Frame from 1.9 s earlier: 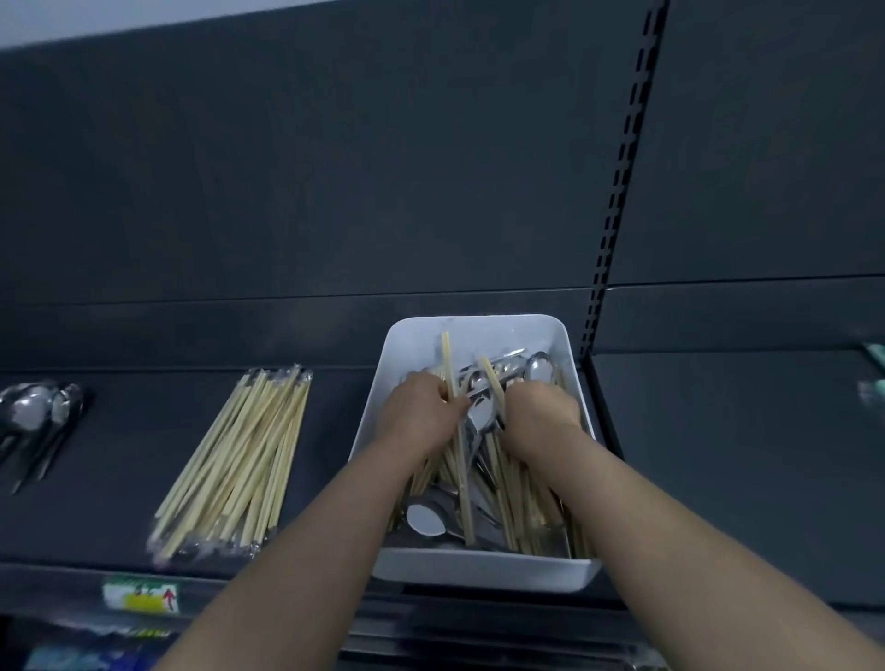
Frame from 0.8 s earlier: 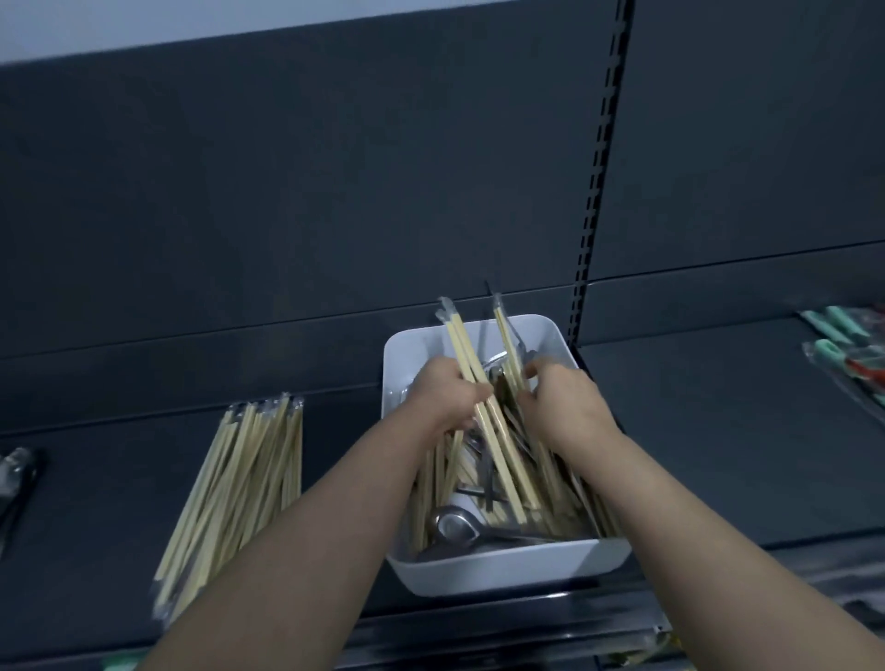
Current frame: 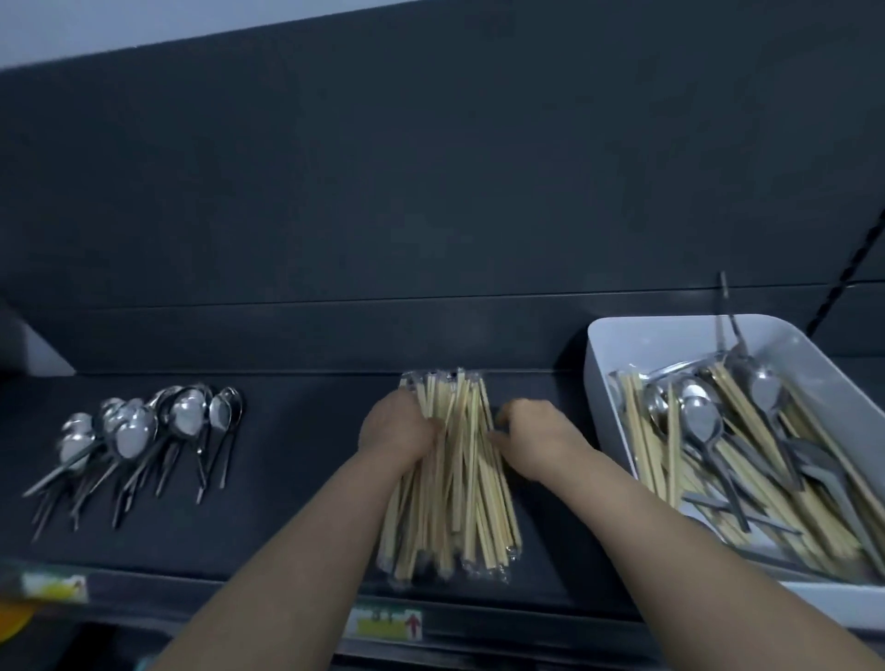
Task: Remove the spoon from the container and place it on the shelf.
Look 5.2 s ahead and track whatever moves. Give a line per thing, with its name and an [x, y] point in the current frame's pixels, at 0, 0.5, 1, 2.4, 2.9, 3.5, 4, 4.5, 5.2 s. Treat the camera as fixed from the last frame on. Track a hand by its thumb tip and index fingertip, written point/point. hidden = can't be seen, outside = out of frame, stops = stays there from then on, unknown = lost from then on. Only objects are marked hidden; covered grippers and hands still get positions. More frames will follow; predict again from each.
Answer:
wrapped pair of wooden chopsticks: [495, 457] [518, 437] stops
steel spoon: hidden hidden [733, 437] [719, 446] [699, 399] [488, 383] [188, 450] [168, 444] hidden
steel soup spoon: [772, 412] [772, 412] [772, 412] [760, 402] [766, 392] [537, 353] [274, 429] [227, 428] [227, 428]
left hand: [437, 417]/[426, 412] [610, 358]/[629, 355] [748, 307]/[721, 324] [723, 454]/[694, 454] [708, 422]/[694, 423] [503, 395]/[504, 404] [192, 461]/[187, 484] [169, 436]/[161, 427] [517, 379]/[530, 379]
right hand: [495, 428]/[505, 432] [716, 404]/[695, 392] [855, 382]/[814, 371] [816, 445]/[800, 425] [821, 453]/[807, 426] [570, 399]/[564, 377] [268, 459]/[276, 446] [222, 435]/[241, 439] [593, 413]/[581, 408]

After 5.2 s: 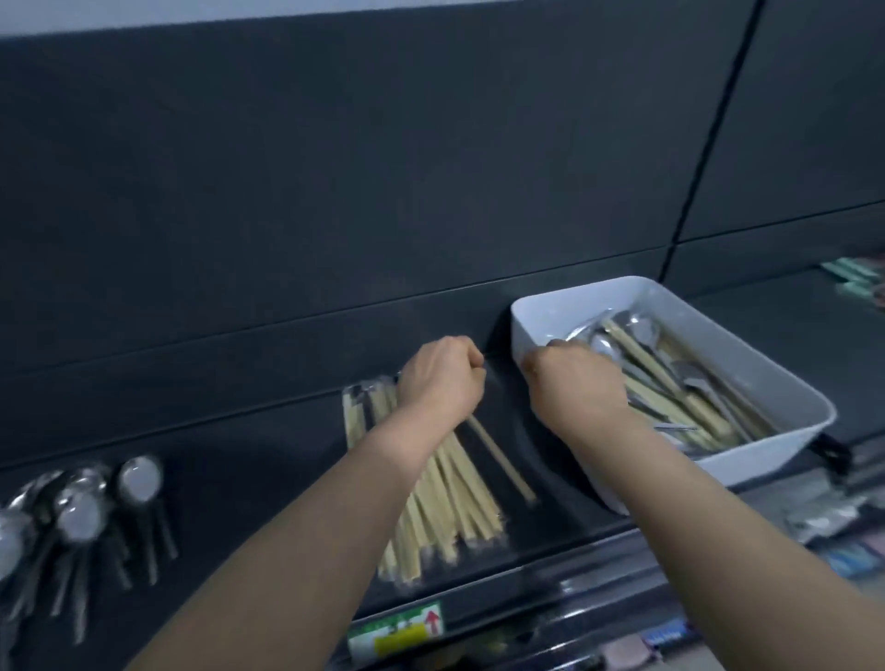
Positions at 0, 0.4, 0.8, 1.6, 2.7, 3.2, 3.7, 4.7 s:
bunch of wrapped wooden chopsticks: hidden hidden [605, 388] [593, 334] [604, 305] [404, 463] hidden hidden
wrapped pair of wooden chopsticks: hidden hidden hidden [629, 368] [641, 298] [462, 432] hidden hidden
left hand: [474, 360]/[484, 359] [600, 362]/[605, 364] [605, 389]/[597, 384] [599, 327]/[587, 337] [602, 306]/[601, 319] [400, 436]/[399, 441] [510, 356]/[516, 348] [596, 376]/[590, 383]
right hand: [545, 373]/[533, 372] [709, 355]/[682, 352] [687, 350]/[666, 354] [652, 329]/[643, 327] [669, 317]/[639, 308] [488, 426]/[472, 433] [585, 364]/[562, 353] [653, 366]/[648, 359]

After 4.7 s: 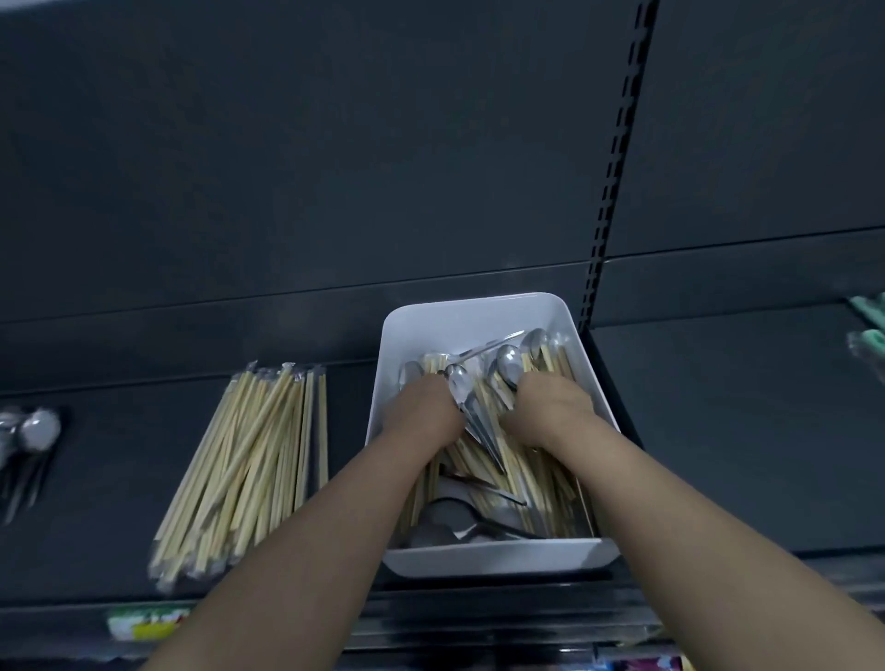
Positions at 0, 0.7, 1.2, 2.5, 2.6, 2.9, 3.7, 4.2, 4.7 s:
steel spoon: [467, 404] [455, 401] [462, 402] outside outside outside hidden hidden hidden
steel soup spoon: [513, 376] [508, 391] [506, 370] outside outside outside outside hidden hidden
left hand: [453, 407]/[447, 414] [447, 400]/[427, 385] [431, 403]/[423, 378] outside outside outside [124, 436]/[156, 421] [379, 444]/[413, 436] [419, 405]/[445, 396]
right hand: [509, 410]/[520, 398] [539, 422]/[539, 424] [537, 405]/[535, 408] [11, 471]/[21, 458] outside outside [180, 458]/[190, 442] [517, 503]/[500, 493] [521, 426]/[506, 416]

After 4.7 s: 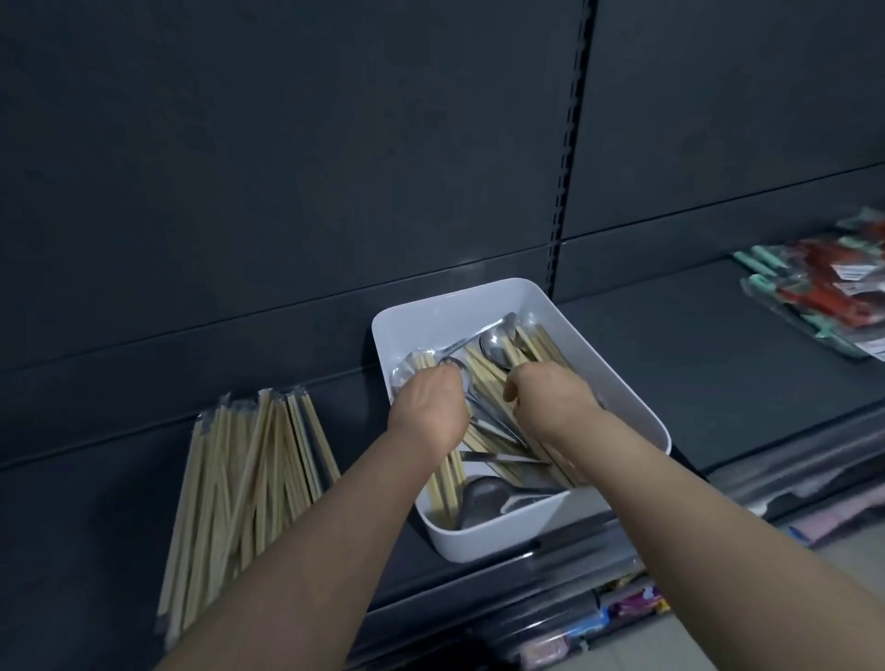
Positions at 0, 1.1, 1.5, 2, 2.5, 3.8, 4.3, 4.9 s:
steel spoon: hidden [461, 379] [468, 352] [367, 348] outside outside hidden hidden
steel soup spoon: hidden [506, 350] [497, 344] [408, 304] outside outside hidden hidden
left hand: [434, 397]/[452, 385] [472, 400]/[426, 370] [458, 381]/[470, 390] [360, 396]/[380, 383] outside outside [35, 595]/[82, 566] [446, 396]/[467, 398]
right hand: [532, 396]/[512, 392] [545, 387]/[543, 388] [537, 390]/[521, 365] [451, 362]/[446, 350] outside outside [156, 581]/[167, 566] [578, 401]/[553, 391]

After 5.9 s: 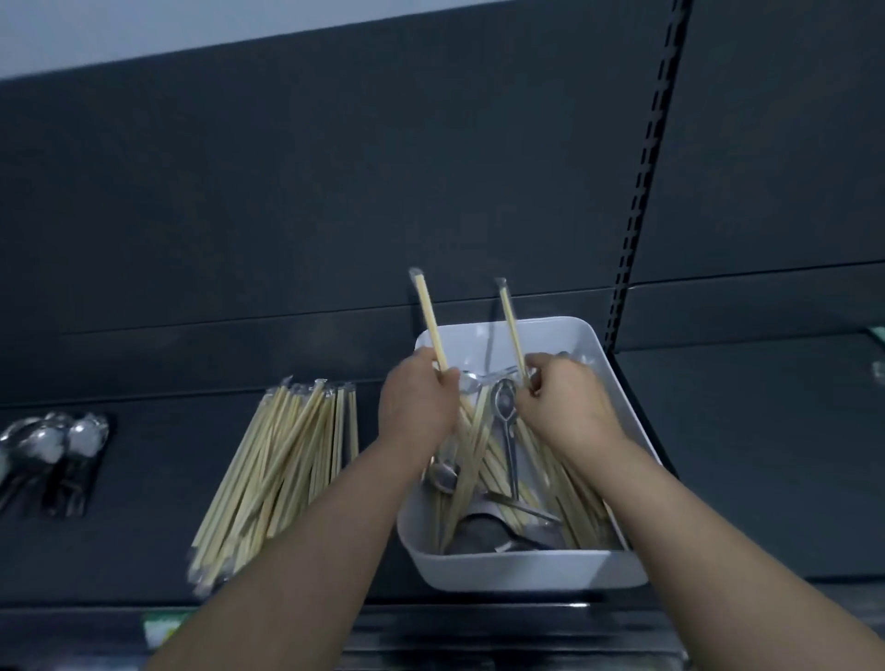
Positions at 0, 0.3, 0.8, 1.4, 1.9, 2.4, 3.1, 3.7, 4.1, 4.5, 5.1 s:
wrapped pair of wooden chopsticks: [441, 360] [316, 437] hidden hidden hidden hidden hidden hidden hidden hidden hidden
wrapped pair of wooden chopsticks: [523, 371] [376, 428] hidden hidden hidden hidden hidden hidden hidden hidden hidden
bunch of wrapped wooden chopsticks: hidden hidden hidden [478, 453] [478, 441] [476, 404] [261, 468] hidden hidden hidden hidden
wrapped wooden chopsticks: hidden hidden hidden hidden [545, 456] [550, 431] [333, 447] hidden hidden hidden hidden
bunch of steel soup spoons: hidden hidden hidden hidden hidden hidden hidden hidden [466, 489] [506, 449] [539, 406]
left hand: [450, 367]/[445, 369] [322, 399]/[311, 384] [332, 389]/[349, 384] [477, 440]/[477, 432] [475, 428]/[475, 419] [483, 396]/[473, 391] [268, 453]/[275, 455] [304, 409]/[317, 386] [435, 402]/[455, 392] [446, 404]/[463, 398] [503, 456]/[495, 453]
right hand: [526, 385]/[519, 374] [382, 418]/[377, 418] [406, 408]/[392, 396] [584, 431]/[561, 429] [571, 449]/[565, 440] [573, 439]/[564, 432] [329, 450]/[339, 448] [361, 416]/[351, 411] [517, 469]/[506, 463] [546, 478]/[544, 470] [583, 454]/[581, 459]

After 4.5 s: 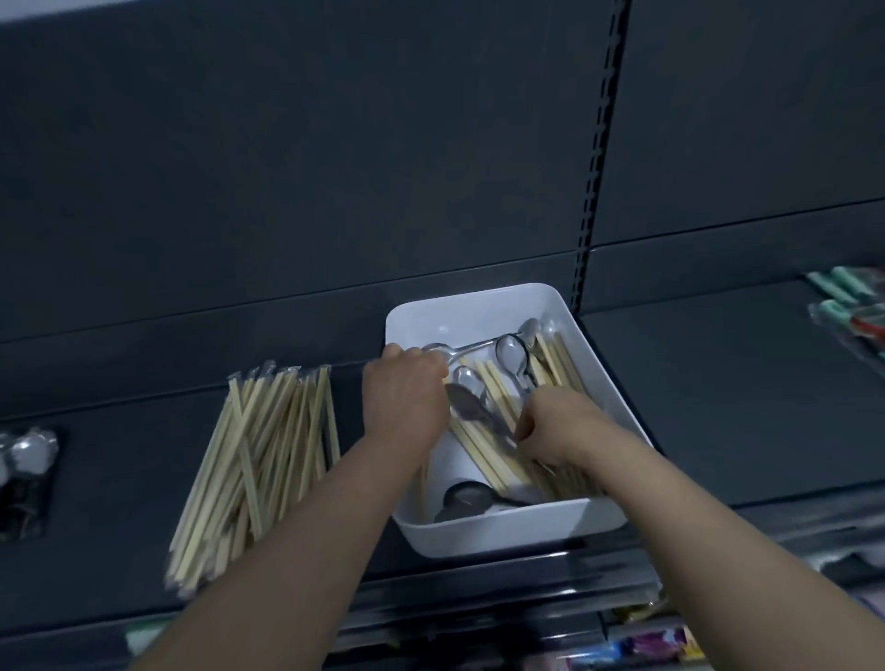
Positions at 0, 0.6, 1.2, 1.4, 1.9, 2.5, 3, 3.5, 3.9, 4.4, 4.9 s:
steel spoon: [473, 387] [470, 394] [304, 374] [159, 441] outside outside outside outside hidden hidden hidden
bunch of steel soup spoons: [484, 416] [513, 371] [337, 349] [182, 416] outside outside outside outside hidden hidden hidden
wrapped pair of wooden chopsticks: hidden hidden hidden hidden hidden hidden hidden hidden hidden [478, 429] [434, 371]
left hand: [422, 378]/[438, 371] [482, 424]/[474, 422] [289, 401]/[292, 388] [130, 490]/[133, 469] outside outside outside/[15, 520] [250, 449]/[282, 443] [427, 393]/[453, 386] [474, 409]/[447, 388] [440, 393]/[439, 394]
right hand: [524, 440]/[522, 433] [558, 413]/[557, 417] [379, 392]/[370, 400] [220, 452]/[213, 465] outside/[2, 543] outside [49, 520]/[70, 508] [342, 462]/[343, 458] [541, 401]/[525, 397] [536, 407]/[511, 404] [484, 428]/[492, 419]

